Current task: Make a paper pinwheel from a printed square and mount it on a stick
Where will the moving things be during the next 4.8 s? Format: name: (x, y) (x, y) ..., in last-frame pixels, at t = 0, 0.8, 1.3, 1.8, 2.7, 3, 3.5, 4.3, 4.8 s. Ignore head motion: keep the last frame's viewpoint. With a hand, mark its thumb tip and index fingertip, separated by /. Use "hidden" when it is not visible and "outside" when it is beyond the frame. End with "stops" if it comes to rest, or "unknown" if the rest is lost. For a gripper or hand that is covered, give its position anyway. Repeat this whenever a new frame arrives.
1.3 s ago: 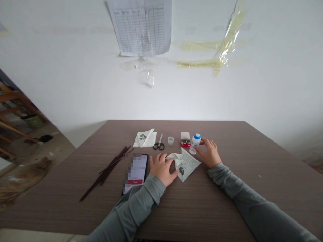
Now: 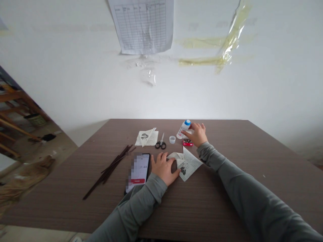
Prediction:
left hand: (177, 170)/(175, 162) (177, 170)/(175, 161) (177, 171)/(176, 162) (177, 170)/(175, 162) (178, 170)/(176, 162) (177, 170)/(176, 161) (178, 172)/(177, 160) (179, 172)/(178, 159) (180, 173)/(182, 162)
right hand: (180, 131)/(186, 131) (181, 136)/(181, 133) (184, 136)/(183, 129) (190, 163)/(186, 163) (192, 170)/(184, 166) (192, 167)/(185, 167) (187, 163)/(185, 162) (188, 161)/(184, 163) (188, 160)/(185, 164)

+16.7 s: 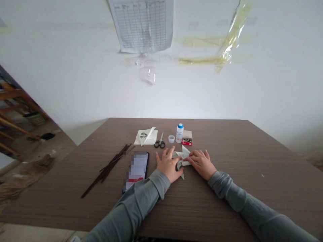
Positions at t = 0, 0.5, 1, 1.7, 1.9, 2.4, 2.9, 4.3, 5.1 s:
left hand: (179, 170)/(182, 161) (180, 170)/(182, 160) (180, 171)/(181, 160) (175, 169)/(178, 156) (173, 168)/(178, 156) (172, 166)/(176, 153) (169, 165)/(174, 153) (169, 162)/(173, 156) (172, 165)/(175, 156)
right hand: (186, 159)/(182, 163) (185, 158)/(182, 162) (186, 158)/(184, 163) (190, 154)/(185, 156) (192, 156)/(186, 155) (197, 160)/(192, 162) (197, 161)/(191, 159) (183, 140)/(176, 136) (184, 137)/(173, 133)

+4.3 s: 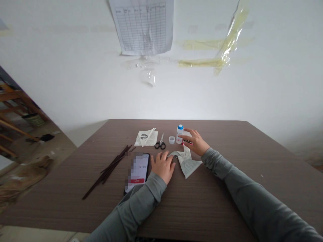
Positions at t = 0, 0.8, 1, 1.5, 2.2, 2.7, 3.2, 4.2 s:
white glue bottle with blue top: (180, 134) (181, 134) (183, 131) (197, 141) (189, 148) (188, 149) (191, 148) (192, 146)
left hand: (170, 163)/(174, 157) (173, 166)/(176, 158) (175, 166)/(177, 157) (179, 168)/(177, 157) (182, 169)/(179, 158) stops
right hand: (184, 142)/(176, 137) (184, 138)/(174, 134) (188, 135)/(177, 130) (195, 141)/(191, 133) (182, 150)/(188, 154) (181, 154)/(189, 156) (183, 153)/(187, 154) (183, 150)/(189, 152)

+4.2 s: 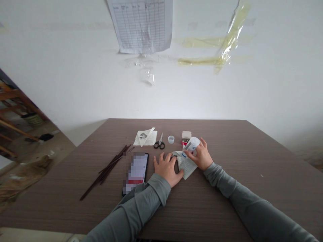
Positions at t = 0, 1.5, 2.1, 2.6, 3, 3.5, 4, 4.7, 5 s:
white glue bottle with blue top: (191, 147) (197, 141) (195, 143) (195, 143) (196, 143) (192, 134) (186, 134) (179, 134) (179, 134)
right hand: (182, 150)/(187, 152) (196, 144)/(195, 146) (193, 145)/(200, 141) (194, 145)/(196, 141) (195, 145)/(197, 142) (191, 136)/(193, 134) unknown

